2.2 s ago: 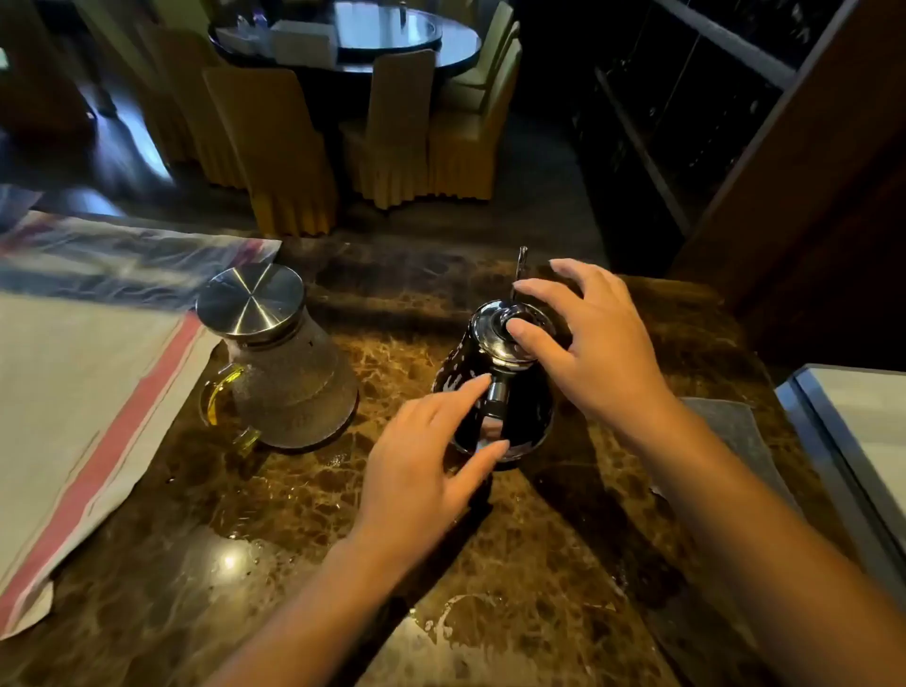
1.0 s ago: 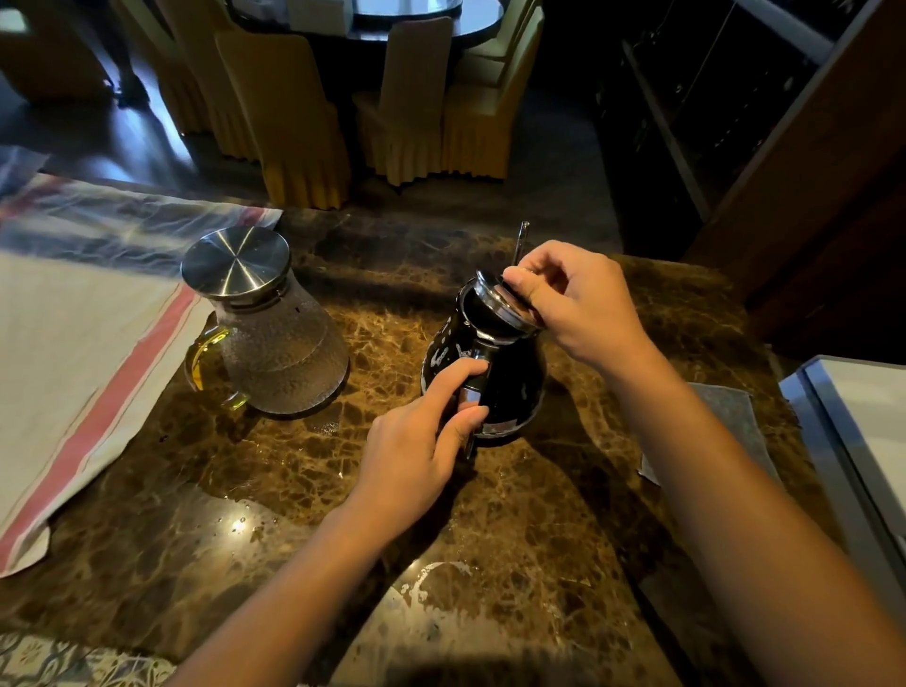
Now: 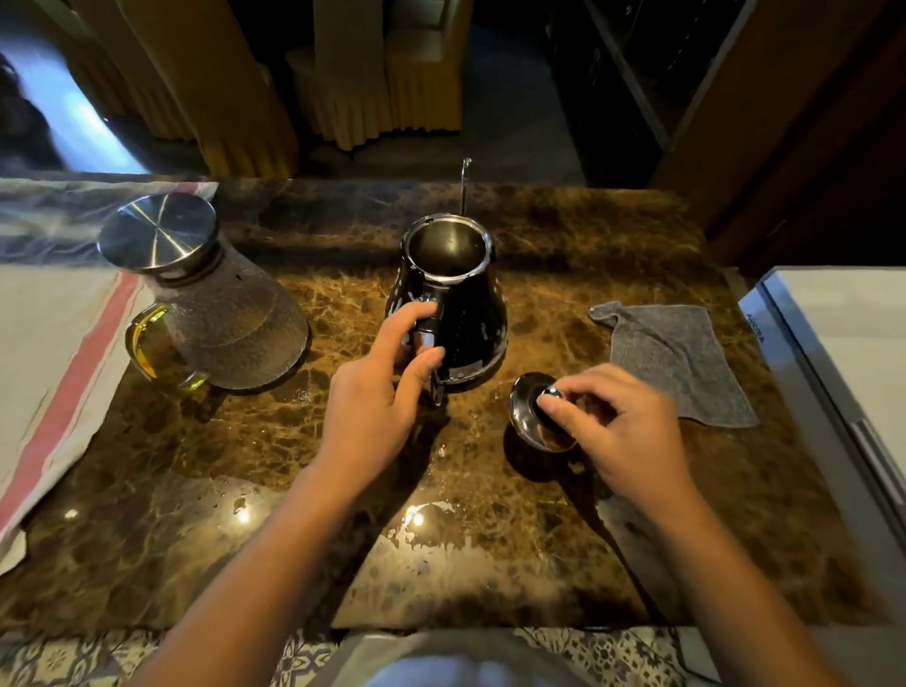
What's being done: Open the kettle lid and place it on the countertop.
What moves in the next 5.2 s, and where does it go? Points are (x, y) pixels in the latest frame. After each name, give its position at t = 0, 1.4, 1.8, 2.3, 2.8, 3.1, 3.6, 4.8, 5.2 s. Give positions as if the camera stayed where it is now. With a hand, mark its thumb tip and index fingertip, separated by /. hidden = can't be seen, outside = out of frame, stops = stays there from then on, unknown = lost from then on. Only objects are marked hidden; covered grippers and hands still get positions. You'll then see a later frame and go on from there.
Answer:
small chrome kettle lid with knob: (542, 412) (537, 473) stops
flat round steel pitcher lid: (159, 234) (159, 234) (159, 234) (159, 234) (149, 235) (157, 241) (156, 229) (354, 226) (416, 380)
textured glass pitcher with yellow handle: (224, 323) (224, 323) (224, 323) (224, 323) (216, 325) (220, 329) (219, 322) (216, 304) (212, 308)
left hand: (430, 350)/(421, 302) (323, 306)/(244, 219) (136, 326)/(30, 268) (108, 324)/(57, 287) (142, 338)/(131, 305) (145, 339)/(133, 306) (143, 336)/(139, 306) (145, 334)/(145, 310) (145, 337)/(144, 314)
right hand: (546, 401)/(549, 396) (461, 297)/(491, 209) (257, 244)/(277, 133) (115, 221)/(116, 144) (111, 232)/(153, 197) (102, 275)/(144, 197) (116, 268)/(119, 177) (300, 286)/(320, 164) (373, 441)/(406, 314)

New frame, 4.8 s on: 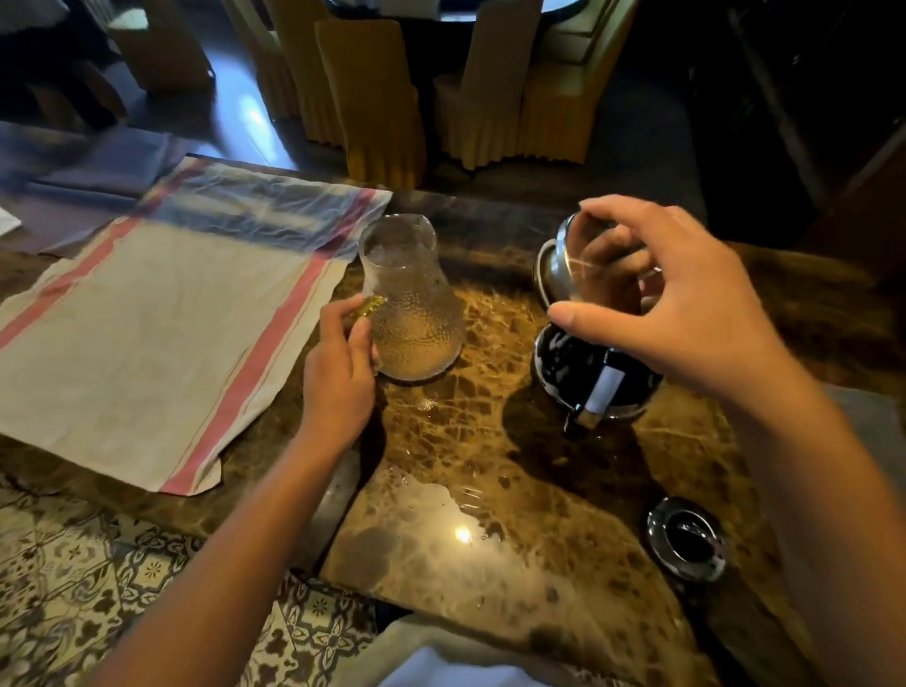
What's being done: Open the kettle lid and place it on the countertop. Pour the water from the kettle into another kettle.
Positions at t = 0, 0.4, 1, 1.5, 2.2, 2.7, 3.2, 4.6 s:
flat round steel pitcher lid: (595, 265) (611, 416) (580, 495) (569, 503) stops
textured glass pitcher with yellow handle: (409, 305) (405, 305) (415, 304) (414, 302) (417, 303) (418, 305) (419, 308) (480, 294)
left hand: (361, 321)/(360, 301) (364, 324)/(362, 304) (363, 328)/(364, 301) (362, 328)/(362, 301) (359, 326)/(355, 307) (370, 313)/(377, 352) (385, 290)/(390, 340) (528, 217)/(474, 256)
right hand: (558, 314)/(583, 206) (587, 468)/(623, 353) (528, 513)/(585, 452) (516, 517)/(581, 466) (618, 352)/(574, 375) (607, 354)/(576, 397) (620, 354)/(589, 399) (622, 355)/(597, 408)

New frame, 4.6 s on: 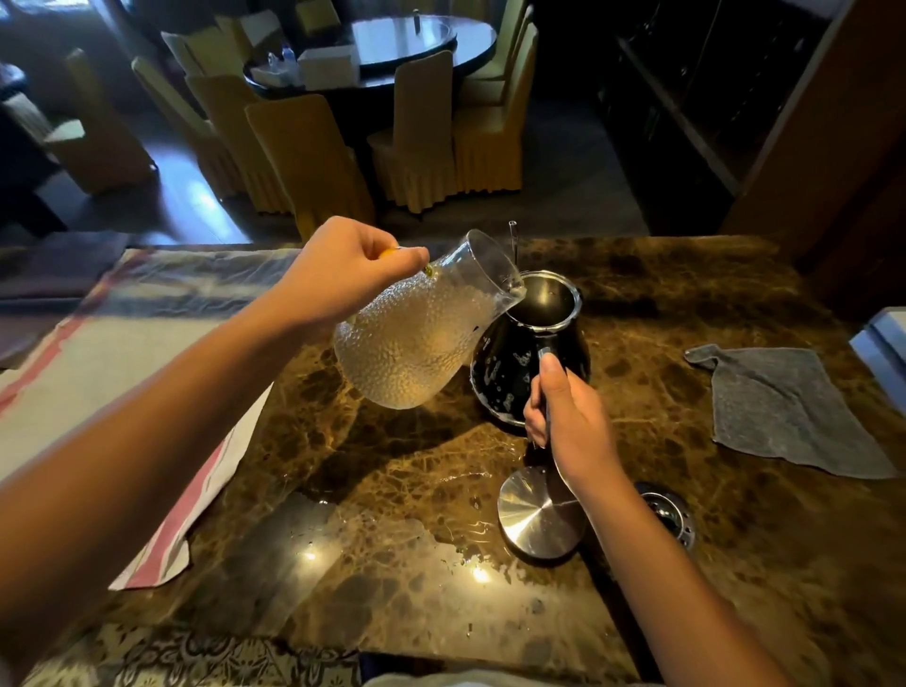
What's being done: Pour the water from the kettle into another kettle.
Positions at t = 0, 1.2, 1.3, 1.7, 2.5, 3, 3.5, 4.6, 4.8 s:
textured glass pitcher with yellow handle: (420, 326) (408, 330) (409, 330) (403, 321) (403, 308) (403, 304) (404, 308) (405, 299) (404, 299)
left hand: (430, 250)/(388, 292) (431, 254)/(395, 284) (435, 250)/(402, 278) (446, 237)/(395, 269) (461, 225)/(412, 244) (466, 222)/(408, 236) (468, 224)/(409, 235) (476, 218)/(413, 222) (477, 218)/(414, 222)

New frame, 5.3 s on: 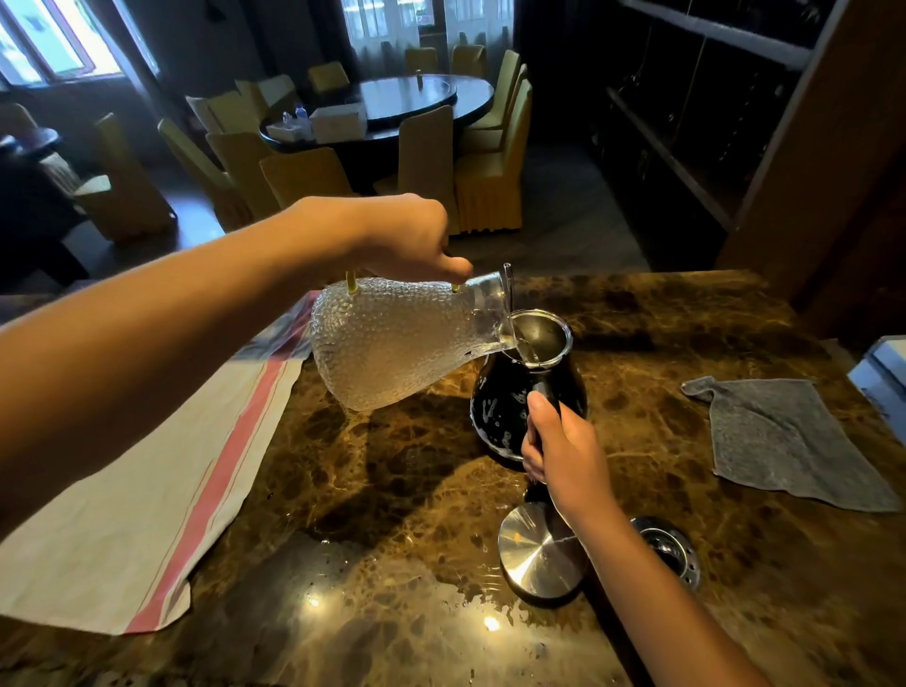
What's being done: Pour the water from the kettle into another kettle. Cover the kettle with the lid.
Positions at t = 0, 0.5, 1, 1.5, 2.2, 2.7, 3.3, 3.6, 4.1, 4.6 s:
flat round steel pitcher lid: (542, 550) (542, 550) (542, 550) (542, 550) (542, 550) (542, 550) (542, 550) (542, 550) (542, 550) (524, 558)
textured glass pitcher with yellow handle: (405, 337) (405, 350) (408, 381) (396, 361) (336, 388) (336, 397) (343, 404) stops
left hand: (473, 265)/(411, 268) (462, 273)/(405, 284) (434, 297)/(391, 332) (362, 292)/(360, 345) (276, 362)/(296, 405) (275, 390)/(292, 431) (290, 416)/(314, 454) (291, 412)/(310, 451) (288, 414)/(308, 448) (289, 414)/(310, 458)
right hand: (530, 398)/(536, 444) (531, 397)/(534, 440) (531, 397)/(534, 440) (534, 395)/(533, 440) (535, 396)/(532, 443) (534, 397)/(530, 443) (535, 397)/(529, 442) (534, 397)/(530, 443) (532, 529)/(560, 468) (486, 588)/(481, 516)

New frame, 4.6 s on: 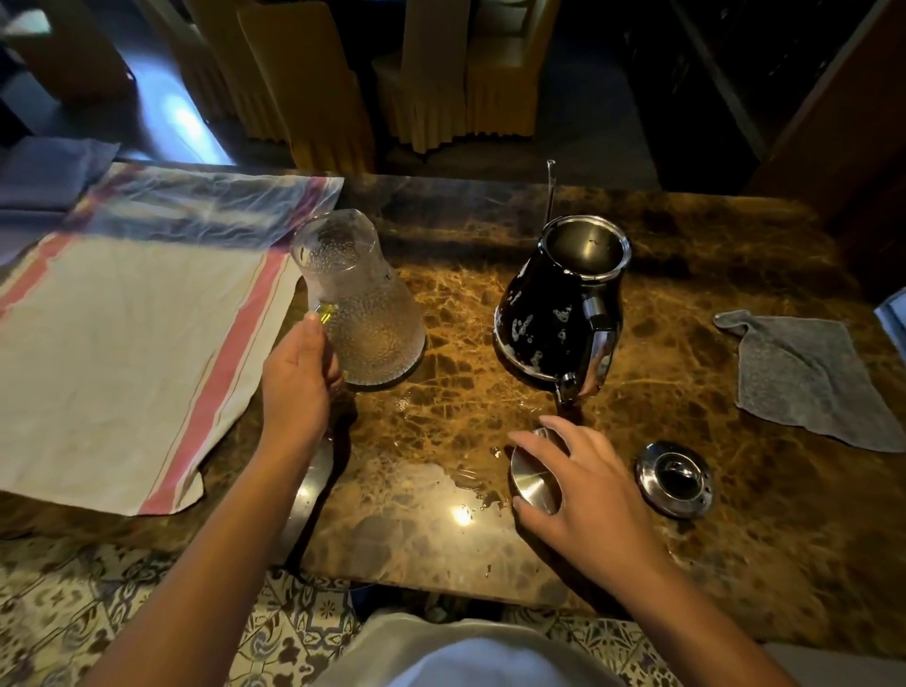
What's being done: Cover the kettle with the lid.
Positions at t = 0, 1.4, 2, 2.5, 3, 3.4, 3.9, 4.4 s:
small chrome kettle lid with knob: (674, 479) (674, 479) (674, 479) (674, 479) (661, 480) (656, 481) (660, 393) (588, 256)
flat round steel pitcher lid: (544, 472) (316, 246) (327, 239) stops
textured glass pitcher with yellow handle: (362, 305) (356, 330) stops
left hand: (313, 309)/(334, 359) (312, 331)/(337, 365) (319, 352)/(279, 329) (527, 335)/(503, 289) (624, 355)/(613, 307) (619, 353)/(613, 311) (594, 359)/(593, 316) (546, 366)/(543, 314)
right hand: (510, 497)/(509, 431) (282, 261)/(279, 228) (458, 246)/(446, 213) (673, 376)/(676, 328) (648, 486)/(662, 449) (655, 479)/(672, 465) (678, 374)/(702, 389) (603, 220)/(617, 232)

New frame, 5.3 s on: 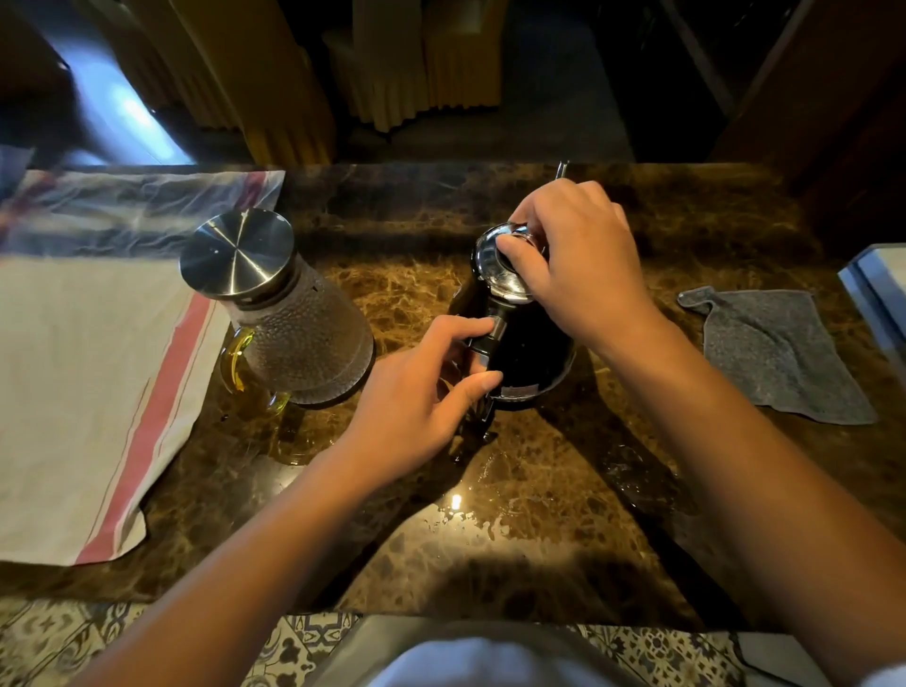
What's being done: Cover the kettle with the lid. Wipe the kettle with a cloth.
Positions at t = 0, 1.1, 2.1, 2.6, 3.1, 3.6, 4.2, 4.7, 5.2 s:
small chrome kettle lid with knob: (508, 262) (498, 267) (605, 273) stops
small gray cloth: (779, 353) (779, 353) (778, 353) (748, 323) (667, 297) (613, 283) (585, 290) (566, 285) (561, 336)
left hand: (492, 370)/(484, 318) (513, 374)/(500, 318) (519, 355)/(510, 320) (529, 362)/(515, 315) (528, 369)/(516, 319) (499, 369)/(493, 327) (554, 259)/(550, 218) (566, 294)/(534, 230) (560, 291)/(545, 221)
right hand: (501, 231)/(518, 232) (523, 271)/(536, 221) (703, 339)/(714, 311) (765, 279)/(748, 276) (747, 220)/(720, 219) (665, 239)/(634, 229) (618, 254)/(579, 263) (568, 271)/(555, 269) (539, 345)/(595, 294)

